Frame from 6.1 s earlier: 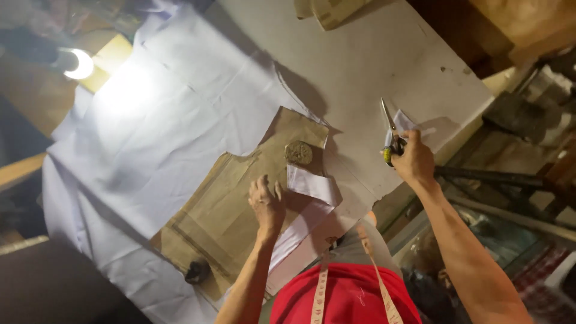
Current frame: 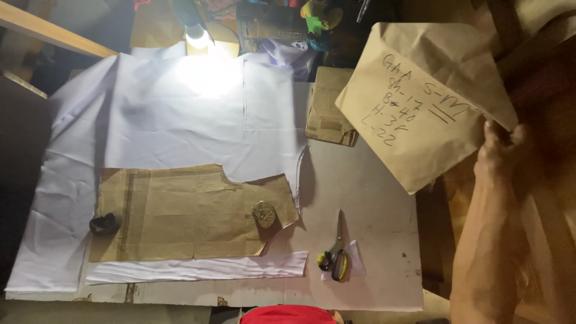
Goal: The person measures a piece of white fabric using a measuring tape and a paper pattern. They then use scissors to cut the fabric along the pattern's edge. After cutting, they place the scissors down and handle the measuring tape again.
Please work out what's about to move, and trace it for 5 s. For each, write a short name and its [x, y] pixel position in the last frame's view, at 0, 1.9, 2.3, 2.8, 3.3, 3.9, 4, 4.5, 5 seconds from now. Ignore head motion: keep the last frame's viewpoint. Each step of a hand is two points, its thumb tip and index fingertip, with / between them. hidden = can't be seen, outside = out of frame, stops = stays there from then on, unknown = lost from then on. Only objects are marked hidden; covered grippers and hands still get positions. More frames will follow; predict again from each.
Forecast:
brown paper envelope with handwritten measurements: [419, 95] [361, 131] stops
orange measuring tape: hidden outside [455, 285] [400, 304] outside [312, 297] [312, 316] [310, 280] [281, 307]
right hand: [490, 123]/[501, 123] outside [443, 299]/[433, 297] [416, 247]/[412, 237] [318, 288]/[309, 284] outside outside [323, 299]/[319, 299] outside

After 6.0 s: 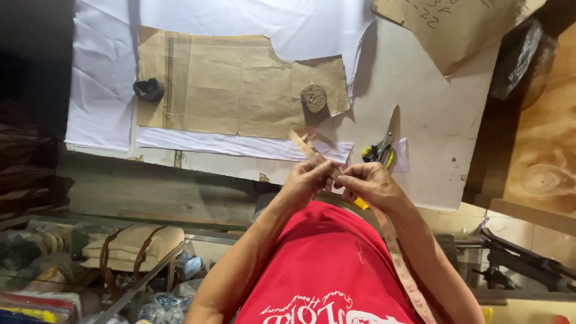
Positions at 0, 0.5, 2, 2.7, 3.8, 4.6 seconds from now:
orange measuring tape: [340, 178] [345, 175] [349, 175] [340, 170] [342, 169] [334, 164]
left hand: [330, 161]/[331, 165] [328, 158]/[332, 160] [311, 151]/[314, 150] [336, 164]/[334, 166] [334, 161]/[331, 164] [343, 166]/[339, 172]
right hand: [336, 180]/[337, 184] [351, 181]/[350, 184] [369, 189]/[364, 191] [355, 190]/[349, 188] [372, 193]/[366, 191] [360, 190]/[353, 188]

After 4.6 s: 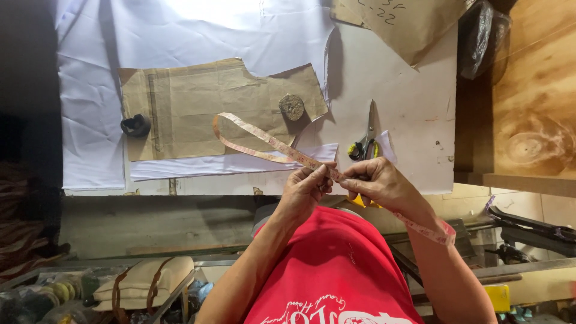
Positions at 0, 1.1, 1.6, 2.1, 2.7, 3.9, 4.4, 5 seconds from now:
orange measuring tape: [315, 165] [286, 163] [317, 168] [316, 169] [314, 171] [308, 167] [298, 157] [278, 161]
left hand: [324, 166]/[322, 172] [305, 155]/[308, 157] [243, 135]/[248, 133] [212, 128]/[218, 125] [216, 122]/[224, 122] [294, 150]/[298, 141] [275, 143]/[283, 150] [260, 146]/[262, 154]
right hand: [343, 186]/[337, 185] [339, 184]/[341, 195] [407, 203]/[411, 213] [415, 208]/[415, 215] [410, 215]/[407, 218] [301, 160]/[303, 164] [308, 167]/[311, 172] [304, 185]/[306, 190]

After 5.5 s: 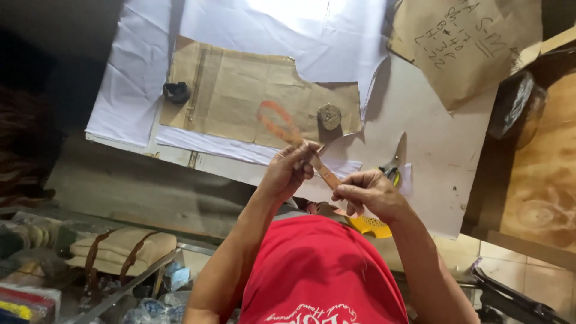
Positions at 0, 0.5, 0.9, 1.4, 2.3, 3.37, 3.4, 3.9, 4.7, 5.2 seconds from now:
left hand: [309, 147]/[319, 147] [318, 155]/[324, 155] [317, 154]/[324, 155] [317, 159]/[323, 154] [314, 165]/[319, 154] [318, 161]/[318, 146] [319, 161]/[318, 147] [321, 161]/[321, 147] [301, 130]/[300, 129] [284, 112]/[280, 115]
right hand: [335, 189]/[335, 195] [341, 190]/[341, 194] [333, 187]/[331, 181] [331, 190]/[331, 180] [327, 193]/[330, 180] [328, 186]/[332, 176] [328, 185]/[332, 176] [330, 185]/[333, 175] [343, 188]/[342, 187] [345, 193]/[345, 194]

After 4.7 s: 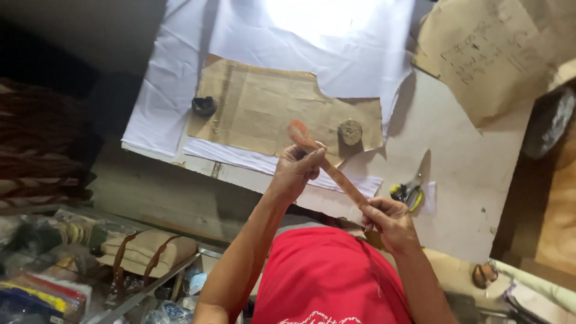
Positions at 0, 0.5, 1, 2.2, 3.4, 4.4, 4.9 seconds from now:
orange measuring tape: [335, 173] [336, 175] [336, 182] [347, 181] [322, 195] [327, 186] [333, 176]
left hand: [323, 150]/[322, 148] [307, 133]/[303, 136] [304, 133]/[307, 142] [315, 151]/[318, 144] [336, 197]/[338, 196] [312, 158]/[314, 157] [338, 163]/[340, 159]
right hand: [364, 207]/[363, 206] [367, 213]/[366, 213] [366, 219]/[366, 220] [381, 224]/[381, 227] [350, 206]/[351, 202] [356, 218]/[357, 221] [345, 183]/[357, 167]

